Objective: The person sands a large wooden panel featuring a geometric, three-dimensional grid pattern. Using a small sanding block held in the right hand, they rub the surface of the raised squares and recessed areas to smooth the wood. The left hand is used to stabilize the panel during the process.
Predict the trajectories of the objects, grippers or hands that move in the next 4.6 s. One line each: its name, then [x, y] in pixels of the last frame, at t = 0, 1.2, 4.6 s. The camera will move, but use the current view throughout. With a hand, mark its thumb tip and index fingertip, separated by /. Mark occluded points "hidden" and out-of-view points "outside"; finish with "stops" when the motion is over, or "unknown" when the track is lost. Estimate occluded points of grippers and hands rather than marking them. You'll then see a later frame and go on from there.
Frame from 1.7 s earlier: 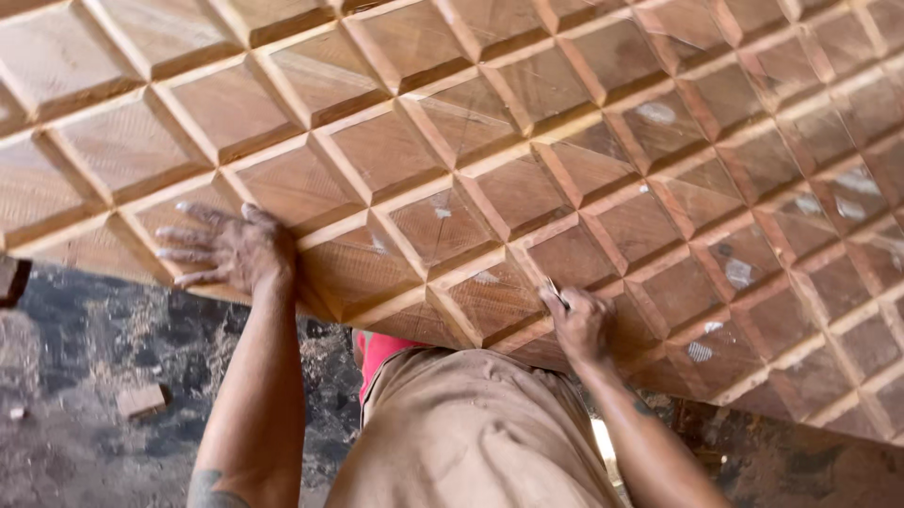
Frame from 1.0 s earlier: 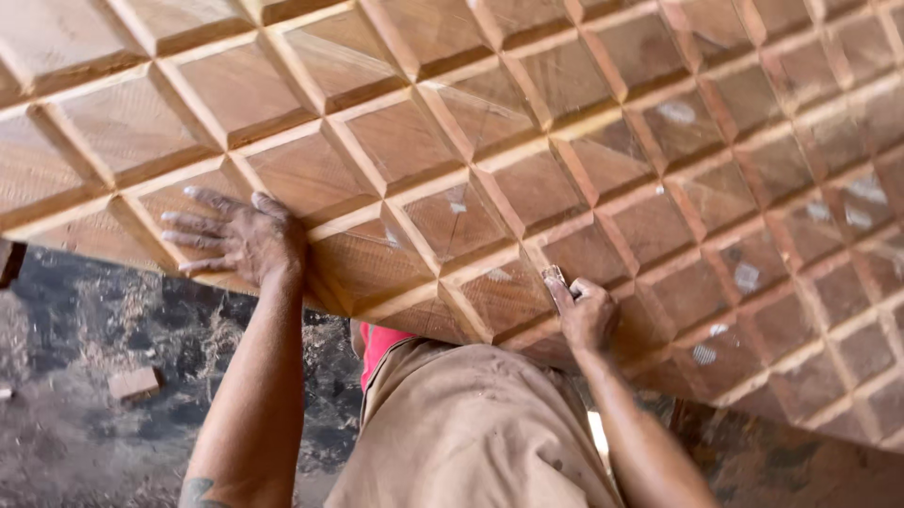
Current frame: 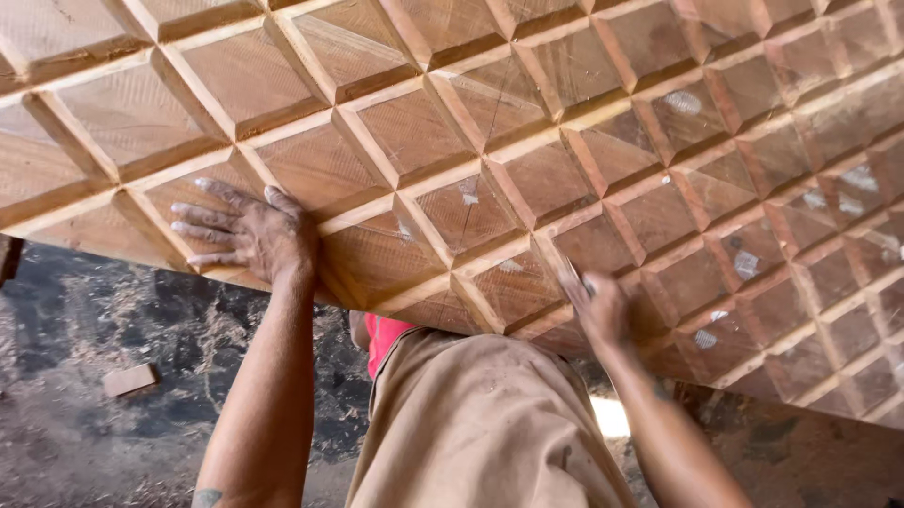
small sanding block: [572, 278] [605, 343] [597, 348]
left hand: [273, 184]/[196, 180] [297, 207]/[230, 202] [293, 203]/[263, 200]
right hand: [562, 274]/[576, 298] [605, 345]/[615, 353] [595, 350]/[634, 313]

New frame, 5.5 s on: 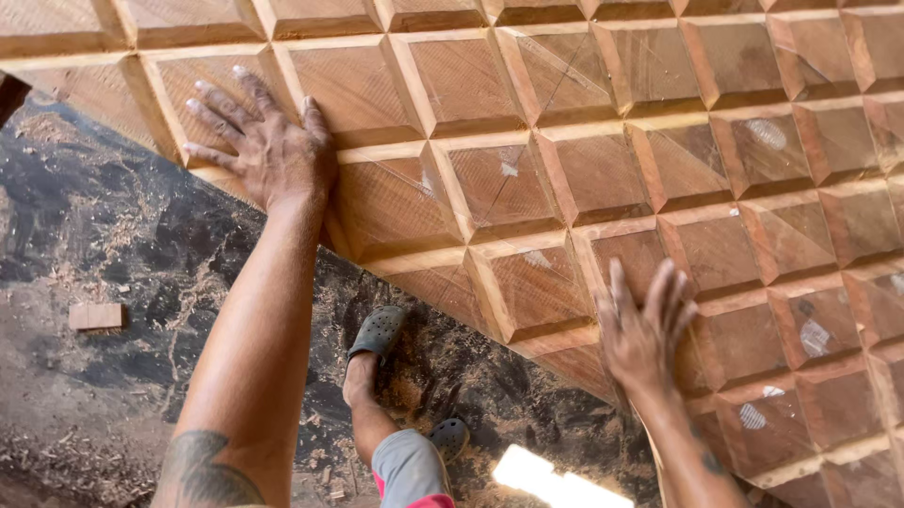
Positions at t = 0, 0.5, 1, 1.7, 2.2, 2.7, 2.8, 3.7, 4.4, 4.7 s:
small sanding block: [605, 309] [602, 305] [609, 328] [614, 342] [634, 334] [673, 401] [643, 345] [592, 291] [557, 207] [538, 126]
left hand: [307, 97]/[238, 70] [317, 108]/[246, 77] [316, 130]/[249, 109] [310, 144]/[245, 136] unknown
right hand: [605, 305]/[621, 263] [603, 312]/[614, 270] [617, 329]/[623, 287] [620, 347]/[633, 306] [644, 339]/[654, 296] [662, 380]/[665, 333] [646, 346]/[650, 301] [590, 282]/[611, 242] [554, 198]/[572, 162] [539, 132]/[556, 94]

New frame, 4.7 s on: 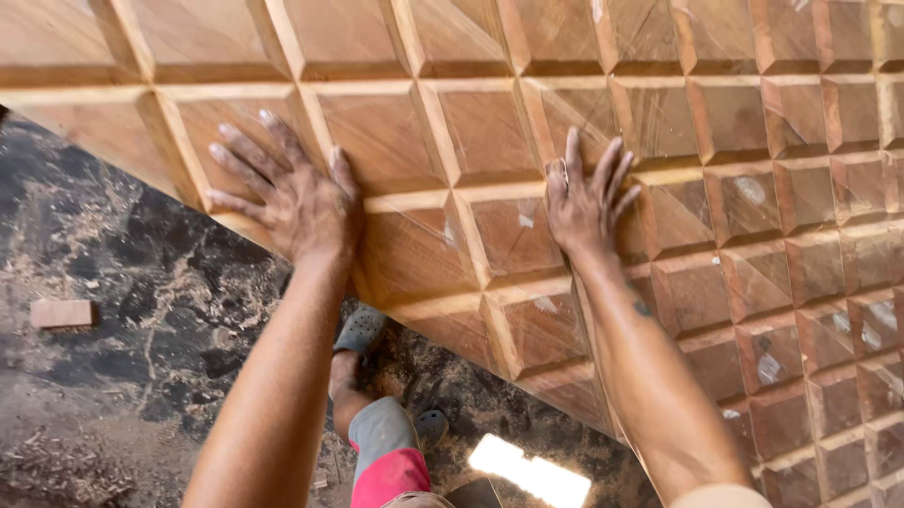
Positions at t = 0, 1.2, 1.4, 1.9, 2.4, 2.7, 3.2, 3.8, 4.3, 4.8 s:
small sanding block: [558, 176] [543, 187] [561, 278] [570, 298] [571, 238] [582, 262] [572, 230] [576, 179] [581, 227] [587, 266]
left hand: [339, 148]/[260, 115] [366, 143]/[281, 123] [366, 146]/[277, 123] [337, 178]/[254, 153] [357, 159]/[278, 123] [349, 153]/[270, 118] [345, 139]/[265, 92] [356, 147]/[281, 105] [357, 162]/[278, 123] [363, 173]/[289, 138]
right hand: [559, 186]/[580, 148] [550, 199]/[558, 164] [557, 257]/[564, 218] [561, 268]/[576, 232] [568, 222]/[581, 182] [577, 244]/[588, 207] [571, 207]/[591, 168] [577, 183]/[591, 142] [583, 222]/[593, 181] [579, 232]/[584, 192]

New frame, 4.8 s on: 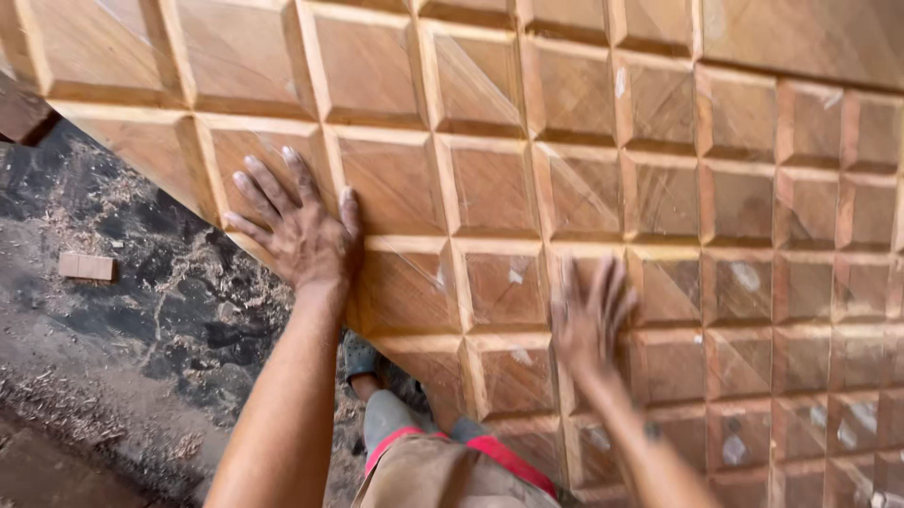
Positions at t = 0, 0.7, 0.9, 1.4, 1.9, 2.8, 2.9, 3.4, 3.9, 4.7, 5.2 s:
small sanding block: [558, 309] [550, 134] [557, 205] [552, 171] [550, 123] [555, 183] [557, 207] [549, 109] [532, 24] [446, 38] [449, 2]
left hand: [351, 189]/[287, 149] [361, 189]/[294, 149] [359, 189]/[293, 146] [361, 188]/[297, 146] [360, 186]/[295, 145] [357, 190]/[290, 149] [356, 188]/[290, 148] [359, 187]/[293, 145] [252, 52]/[157, 25] [456, 124]/[411, 69] [475, 43]/outside
right hand: [556, 274]/[568, 236] [552, 142]/[573, 102] [554, 185]/[573, 144] [557, 155]/[591, 115] [556, 136]/[594, 100] [557, 178]/[592, 141] [556, 194]/[592, 155] [557, 106]/[601, 79] [539, 56]/[590, 31] [610, 83]/[655, 73] [680, 117]/[729, 160]

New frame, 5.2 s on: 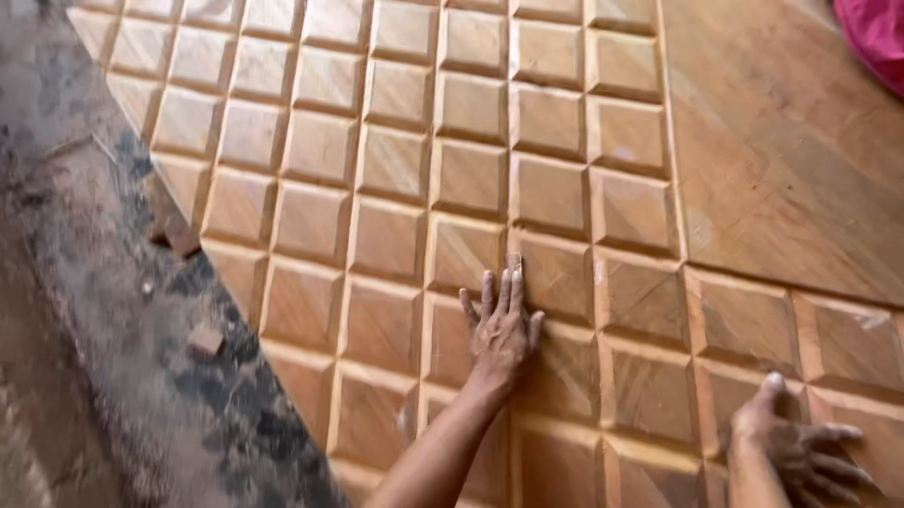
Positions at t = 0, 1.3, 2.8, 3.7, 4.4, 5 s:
small sanding block: [516, 279] [518, 248] [519, 294] [519, 249] [522, 245] [523, 309]
left hand: [538, 305]/[512, 265] [565, 306]/[519, 248] [575, 341]/[520, 272] [578, 327]/[521, 257] [582, 310]/[522, 240] [582, 360]/[521, 293]
right hand: [773, 379]/[870, 440] [781, 370]/[866, 430] stops

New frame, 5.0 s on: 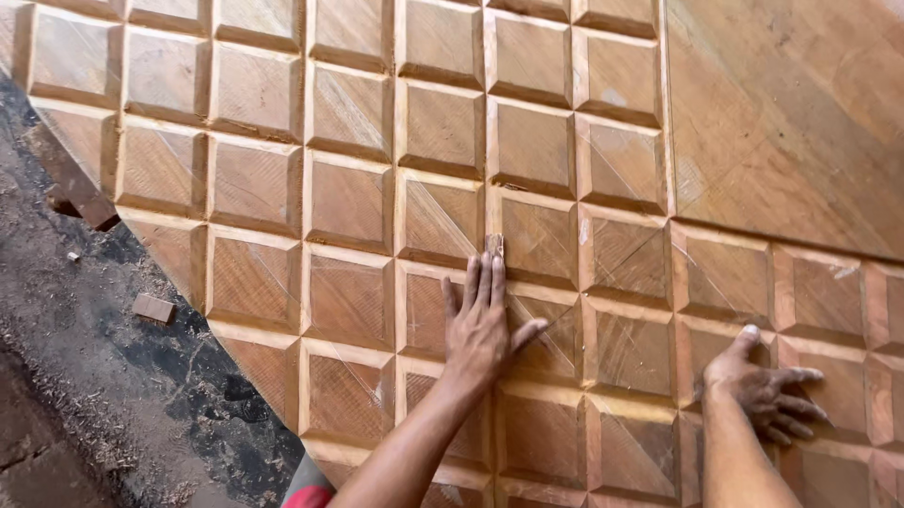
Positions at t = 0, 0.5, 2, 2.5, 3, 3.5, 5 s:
small sanding block: [494, 260] [496, 209] [495, 258] [493, 142] [497, 157] [501, 154] [501, 129]
left hand: [554, 313]/[493, 243] [560, 279]/[499, 206] [540, 287]/[494, 235] [540, 184]/[492, 136] [545, 212]/[496, 154] [556, 198]/[501, 133] [554, 186]/[502, 129]
right hand: [750, 322]/[828, 378] [755, 327]/[831, 385] [754, 329]/[837, 386] [752, 331]/[833, 392] [759, 341]/[842, 393] stops

